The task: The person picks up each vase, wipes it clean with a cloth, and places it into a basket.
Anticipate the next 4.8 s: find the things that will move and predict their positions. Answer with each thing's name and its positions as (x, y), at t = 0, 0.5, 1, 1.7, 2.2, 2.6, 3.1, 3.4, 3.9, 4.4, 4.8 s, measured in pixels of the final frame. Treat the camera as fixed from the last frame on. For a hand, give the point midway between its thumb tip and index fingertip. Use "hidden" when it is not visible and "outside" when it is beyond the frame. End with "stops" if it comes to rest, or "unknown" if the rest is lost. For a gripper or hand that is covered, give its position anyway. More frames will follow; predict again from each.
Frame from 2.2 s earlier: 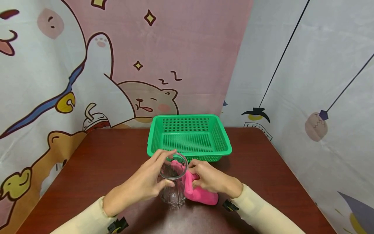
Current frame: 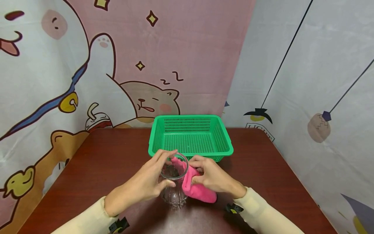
pink cloth: (195, 183) (193, 180) (193, 176) (192, 169) (191, 168) (190, 169) (191, 176) (192, 178) (193, 182) stops
right hand: (190, 178) (188, 172) (189, 166) (189, 165) (188, 161) (189, 162) (187, 175) (188, 180) (191, 185) (193, 177) (190, 176)

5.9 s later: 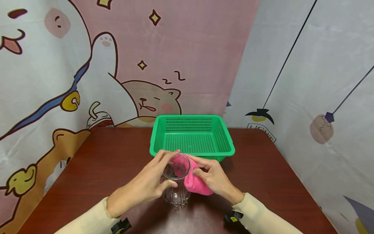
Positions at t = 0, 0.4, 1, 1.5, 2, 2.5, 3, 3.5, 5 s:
pink cloth: (193, 177) (194, 174) (194, 173) (194, 176) (196, 179) (198, 184) (200, 188) (200, 189) (198, 182)
right hand: (191, 163) (194, 160) (193, 162) (191, 169) (192, 173) (197, 182) (199, 190) (200, 189) (191, 175)

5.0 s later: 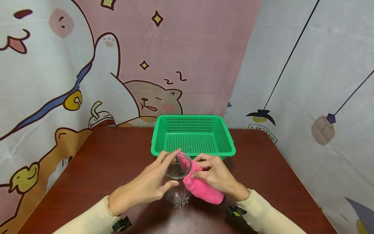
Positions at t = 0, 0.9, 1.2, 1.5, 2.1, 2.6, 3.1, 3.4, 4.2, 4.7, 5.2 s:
pink cloth: (199, 181) (202, 172) (207, 172) (212, 172) (230, 174) (249, 172) (257, 162) (254, 179) (246, 179) stops
right hand: (192, 175) (201, 166) (205, 165) (212, 165) (227, 168) (249, 166) (261, 159) (248, 176) (237, 179) (238, 176) (242, 164)

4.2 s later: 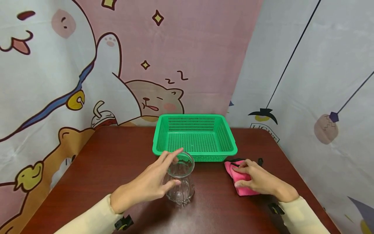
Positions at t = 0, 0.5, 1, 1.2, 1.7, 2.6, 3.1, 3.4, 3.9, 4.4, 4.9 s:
left hand: (187, 166) (187, 166) (187, 166) (187, 166) (187, 166) (187, 166) (187, 166) (185, 164) (182, 168) (185, 176) (186, 178)
right hand: (238, 179) (239, 175) (243, 163) (244, 157) (240, 141) (227, 134) (226, 135) unknown

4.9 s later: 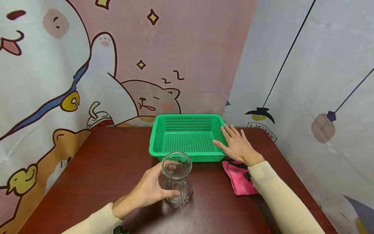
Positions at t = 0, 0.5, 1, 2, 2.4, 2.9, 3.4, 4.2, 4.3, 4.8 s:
clear glass vase: (177, 180) (179, 178) (179, 157) (186, 125) (187, 120) (189, 122) (188, 128) (187, 137) stops
left hand: (183, 179) (184, 177) (186, 159) (189, 125) (192, 120) (193, 124) (194, 127) (190, 134) stops

